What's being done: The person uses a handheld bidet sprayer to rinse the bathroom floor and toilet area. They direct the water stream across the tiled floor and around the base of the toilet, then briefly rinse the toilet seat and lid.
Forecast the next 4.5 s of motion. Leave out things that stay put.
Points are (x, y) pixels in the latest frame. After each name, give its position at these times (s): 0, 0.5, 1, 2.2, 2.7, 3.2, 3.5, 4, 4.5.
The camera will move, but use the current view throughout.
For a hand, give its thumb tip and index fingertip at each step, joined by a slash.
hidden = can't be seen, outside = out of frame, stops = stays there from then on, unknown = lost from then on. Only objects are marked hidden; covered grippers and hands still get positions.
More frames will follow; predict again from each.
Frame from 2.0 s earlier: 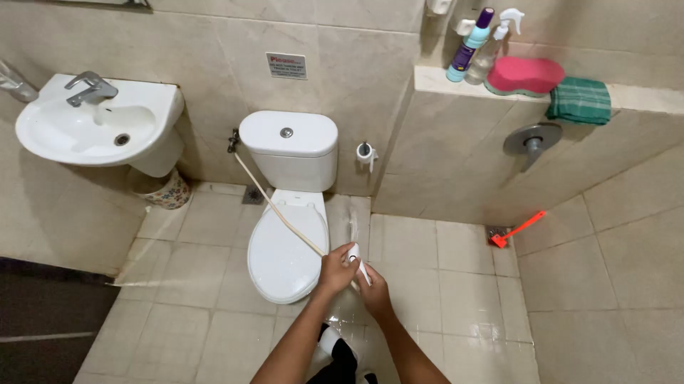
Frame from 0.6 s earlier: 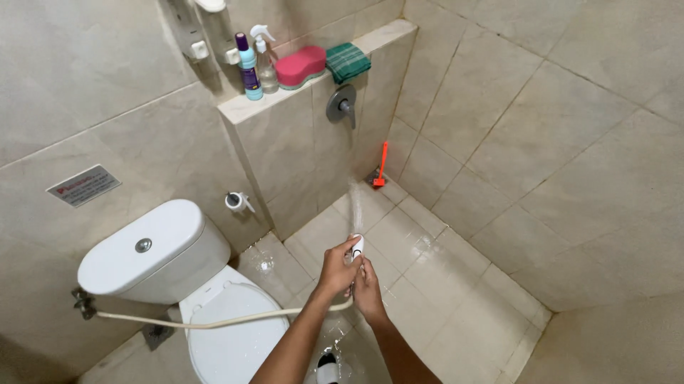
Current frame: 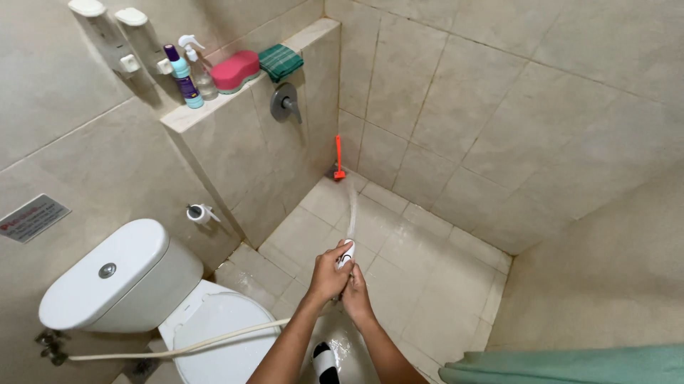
white handheld bidet sprayer with hose: (345, 259) (354, 274) (345, 279) outside outside outside outside outside outside
left hand: (351, 261)/(349, 243) (359, 278)/(360, 258) (342, 286)/(350, 264) outside outside outside outside outside outside/(333, 373)
right hand: (344, 273)/(340, 261) (349, 287)/(348, 274) (340, 295)/(343, 282) outside outside outside outside outside outside/(334, 370)

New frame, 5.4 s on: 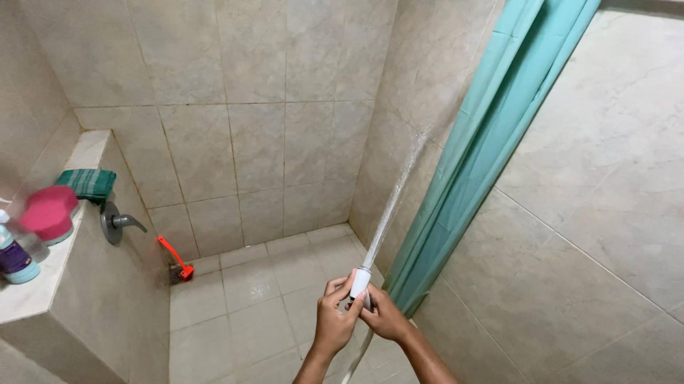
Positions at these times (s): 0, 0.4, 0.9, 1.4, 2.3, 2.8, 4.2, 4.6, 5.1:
white handheld bidet sprayer with hose: (360, 287) (361, 288) (363, 293) (365, 297) (363, 298) (362, 296) (351, 293) (354, 301) (359, 310)
left hand: (363, 293)/(356, 271) (363, 294)/(356, 271) (367, 298)/(359, 278) (371, 300)/(360, 281) (368, 301)/(359, 283) (367, 300)/(357, 281) (355, 299)/(346, 278) (357, 306)/(348, 287) (363, 315)/(354, 296)
right hand: (353, 303)/(350, 294) (354, 305)/(352, 295) (357, 312)/(351, 301) (360, 315)/(355, 306) (355, 319)/(353, 308) (354, 316)/(352, 308) (346, 313)/(342, 301) (349, 322)/(343, 307) (351, 334)/(348, 324)

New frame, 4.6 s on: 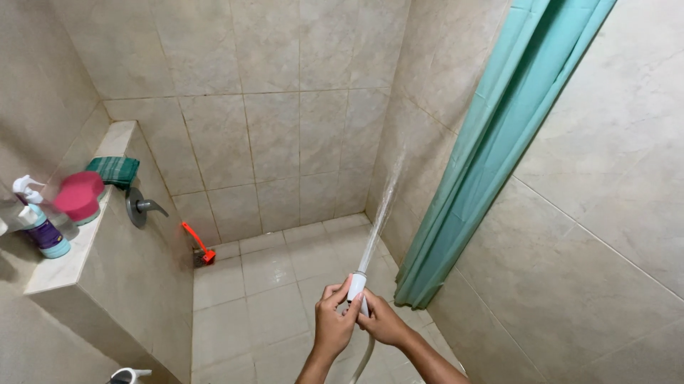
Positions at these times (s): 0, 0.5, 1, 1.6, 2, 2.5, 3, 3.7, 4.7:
white handheld bidet sprayer with hose: (357, 290) (362, 300) (370, 310) (367, 308) (369, 309) (360, 299) (353, 294) stops
left hand: (359, 296)/(351, 276) (364, 304)/(357, 285) (375, 312)/(368, 293) (370, 312)/(363, 291) (371, 312)/(364, 291) (364, 303)/(356, 284) (356, 299)/(347, 278) stops
right hand: (351, 310)/(346, 296) (353, 323)/(352, 313) (361, 331)/(359, 310) (361, 330)/(362, 308) (363, 327)/(363, 308) (359, 321)/(358, 299) (352, 314)/(350, 293) (350, 314)/(347, 295) (347, 317)/(348, 303)

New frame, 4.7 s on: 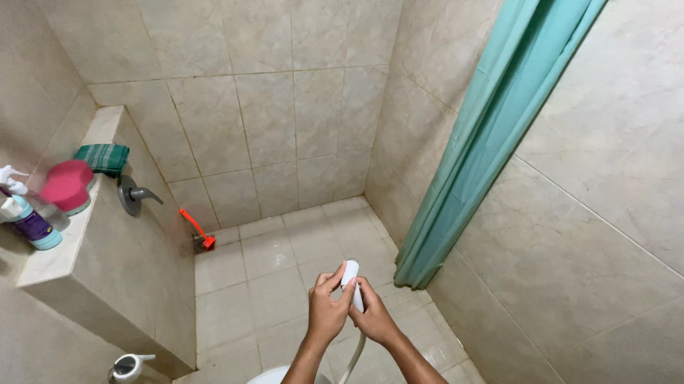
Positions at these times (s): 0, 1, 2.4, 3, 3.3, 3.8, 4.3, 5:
white handheld bidet sprayer with hose: (351, 277) (358, 280) (370, 284) (369, 285) stops
left hand: (354, 282)/(345, 263) (361, 282)/(354, 265) (374, 286)/(367, 268) (373, 288)/(365, 270) stops
right hand: (343, 300)/(345, 286) (351, 297)/(353, 295) (362, 301)/(361, 295) (361, 301)/(361, 300) (360, 303)/(358, 300) (359, 304)/(357, 296) stops

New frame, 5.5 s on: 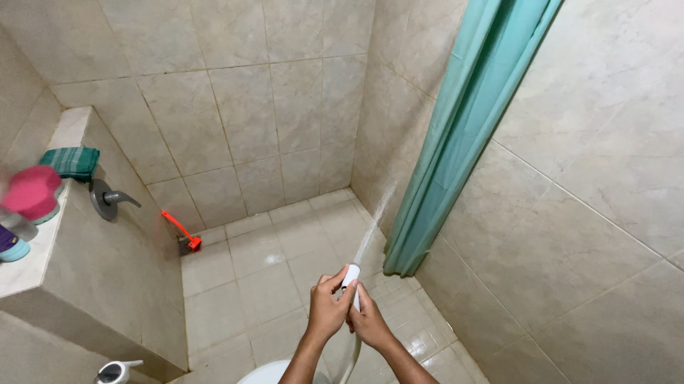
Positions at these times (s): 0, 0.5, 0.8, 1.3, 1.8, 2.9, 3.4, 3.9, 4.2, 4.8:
white handheld bidet sprayer with hose: (352, 281) (351, 281) (352, 282) (352, 281) (353, 275) (352, 273) (345, 270) (344, 267) (344, 265) (335, 259)
left hand: (355, 282)/(348, 265) (354, 284)/(347, 266) (355, 283)/(347, 267) (355, 282)/(347, 265) (357, 277)/(349, 259) (354, 276)/(348, 258) (346, 276)/(339, 253) (345, 275)/(338, 251) (344, 273)/(338, 249) (335, 267)/(328, 243)
right hand: (344, 300)/(344, 285) (345, 300)/(343, 284) (346, 301)/(342, 289) (346, 299)/(344, 285) (345, 294)/(343, 281) (344, 292)/(345, 285) (339, 285)/(339, 270) (339, 281)/(339, 267) (339, 279)/(339, 265) (330, 273)/(331, 257)

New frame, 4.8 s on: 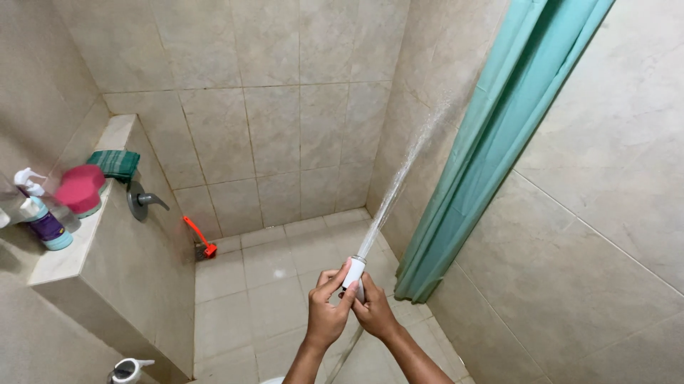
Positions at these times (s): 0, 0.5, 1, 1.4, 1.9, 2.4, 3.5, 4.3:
white handheld bidet sprayer with hose: (355, 276) (341, 268) (327, 268) (313, 266) (302, 266) (314, 261) (341, 275) (322, 277)
left hand: (356, 285)/(350, 260) (342, 275)/(334, 252) (329, 275)/(320, 253) (316, 274)/(305, 253) (304, 273)/(292, 252) (316, 269)/(305, 248) (343, 278)/(334, 260) (323, 280)/(315, 262)
right hand: (348, 290)/(351, 274) (336, 285)/(339, 275) (324, 285)/(325, 274) (311, 287)/(313, 273) (301, 287)/(300, 268) (311, 282)/(309, 265) (336, 291)/(335, 289) (319, 294)/(316, 286)

